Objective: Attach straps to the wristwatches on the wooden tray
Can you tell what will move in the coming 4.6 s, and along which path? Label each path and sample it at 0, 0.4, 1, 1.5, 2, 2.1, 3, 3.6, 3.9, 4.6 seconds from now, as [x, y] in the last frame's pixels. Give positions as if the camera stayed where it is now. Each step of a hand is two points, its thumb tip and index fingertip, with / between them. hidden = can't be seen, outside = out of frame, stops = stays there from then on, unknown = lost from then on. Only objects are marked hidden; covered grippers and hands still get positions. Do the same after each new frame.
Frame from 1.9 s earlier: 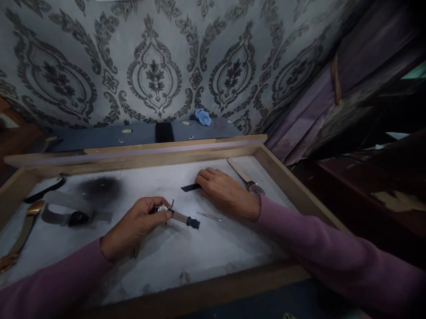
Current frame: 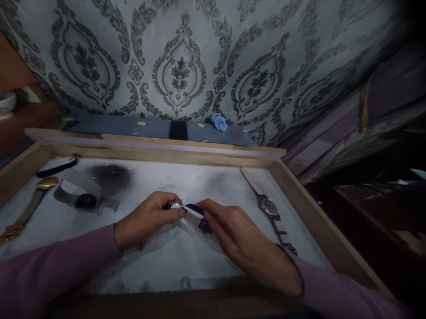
black and tan buckle strap: [198, 222] [197, 220] hidden hidden hidden hidden hidden [191, 214] stops
right hand: [204, 213]/[192, 215] [205, 219]/[189, 214] [208, 225]/[190, 220] [212, 225]/[192, 217] [217, 229]/[190, 215] [217, 230]/[189, 214] [211, 228]/[189, 219] [187, 213]/[194, 220] [187, 209]/[195, 221] [190, 211]/[197, 222]

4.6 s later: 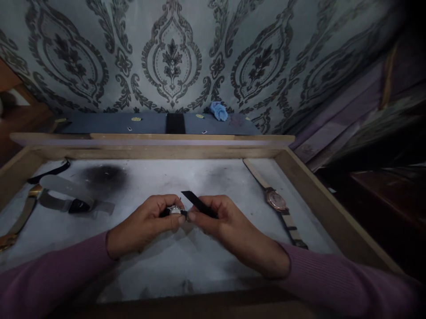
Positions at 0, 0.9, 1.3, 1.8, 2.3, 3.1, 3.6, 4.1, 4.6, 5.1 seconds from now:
small silver wristwatch: [175, 210] [174, 206] [176, 208] [177, 208] [176, 209] [178, 215] [179, 214] [177, 218] [177, 219] [176, 215]
left hand: [190, 217]/[188, 220] [189, 210]/[186, 213] [191, 215]/[187, 217] [190, 215]/[186, 216] [191, 213]/[187, 217] [186, 228]/[187, 227] [186, 227]/[184, 233] [183, 236]/[184, 234] [182, 240]/[186, 235] [187, 227]/[186, 228]
right hand: [186, 213]/[195, 225] [187, 210]/[194, 220] [187, 212]/[195, 222] [187, 212]/[195, 221] [188, 212]/[197, 224] [188, 215]/[196, 223] [192, 217]/[208, 223] [188, 219]/[197, 225] [189, 219]/[195, 227] [189, 220]/[195, 222]

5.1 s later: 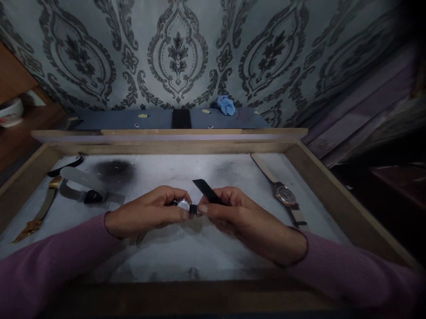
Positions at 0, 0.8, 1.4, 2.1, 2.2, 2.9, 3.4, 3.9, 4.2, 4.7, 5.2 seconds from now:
small silver wristwatch: [183, 206] [186, 216] [181, 205] stops
left hand: [194, 216]/[193, 218] [191, 226]/[187, 236] [188, 212]/[185, 223] [194, 217]/[194, 226] [195, 216]/[196, 226] [193, 211]/[193, 225] [192, 213]/[201, 224] stops
right hand: [196, 210]/[202, 213] [195, 208]/[203, 218] [197, 203]/[204, 210] [198, 202]/[193, 207] [197, 203]/[193, 206] [197, 204]/[194, 208] [198, 202]/[196, 207] [198, 202]/[191, 207] [197, 202]/[189, 205] [197, 203]/[189, 207] [196, 203]/[190, 209]

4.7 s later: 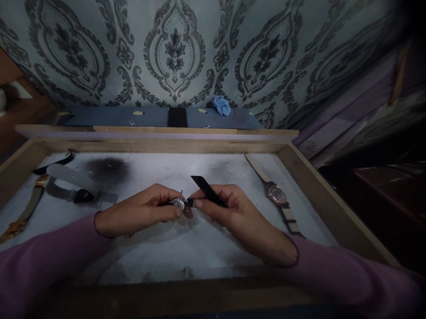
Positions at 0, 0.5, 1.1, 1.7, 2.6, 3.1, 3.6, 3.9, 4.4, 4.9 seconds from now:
left hand: [187, 211]/[197, 222] [187, 211]/[195, 222] [188, 210]/[196, 221] [187, 212]/[192, 223] [186, 209]/[195, 219] [187, 209]/[194, 218] [187, 207]/[184, 217] [186, 209]/[185, 219] stops
right hand: [192, 203]/[184, 207] [192, 202]/[185, 208] [191, 202]/[185, 206] [191, 202]/[185, 208] [190, 202]/[185, 202] [195, 196]/[188, 195] [199, 197]/[189, 196] [198, 194]/[191, 194] stops

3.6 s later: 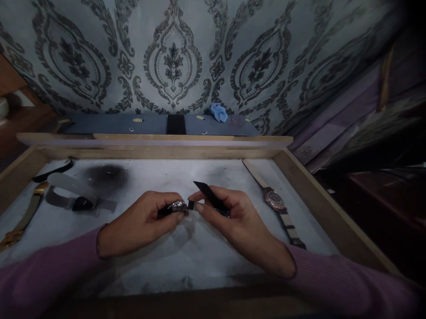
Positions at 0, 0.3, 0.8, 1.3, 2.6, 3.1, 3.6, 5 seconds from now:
left hand: [185, 214]/[183, 224] [185, 216]/[183, 227] [187, 218]/[185, 227] [187, 217]/[184, 228] [191, 221]/[180, 221] [190, 220]/[178, 221] [191, 216]/[190, 224] [189, 218]/[198, 218]

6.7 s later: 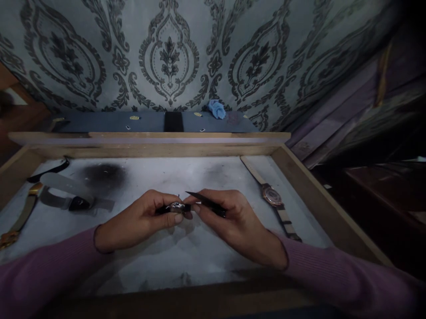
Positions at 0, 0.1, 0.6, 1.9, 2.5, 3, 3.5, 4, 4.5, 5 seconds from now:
small silver wristwatch: [176, 207] [176, 207] [176, 203] [174, 206] [171, 205] [167, 203] stops
black flat blade tool: [207, 203] [207, 204] [205, 196] [202, 203] [201, 200] [212, 179] [212, 188] [210, 188] [215, 188] [196, 191]
black and tan buckle strap: [188, 207] [188, 207] [188, 204] [188, 212] [186, 211] [197, 214] [197, 216] [198, 217] [200, 217] [196, 216]
left hand: [189, 217]/[193, 224] [190, 217]/[194, 224] [187, 209]/[187, 217] [192, 212]/[194, 221] [189, 211]/[184, 223] [188, 208]/[178, 219] [187, 210]/[179, 222] [188, 210]/[178, 220] [188, 210]/[179, 221] [183, 207]/[176, 219]
right hand: [194, 207]/[179, 208] [195, 206]/[179, 209] [191, 203]/[179, 206] [186, 214]/[193, 204] [184, 216]/[192, 204] [212, 186]/[212, 193] [217, 212]/[219, 210] [219, 200]/[219, 202] [222, 193]/[217, 190] [204, 199]/[203, 209]

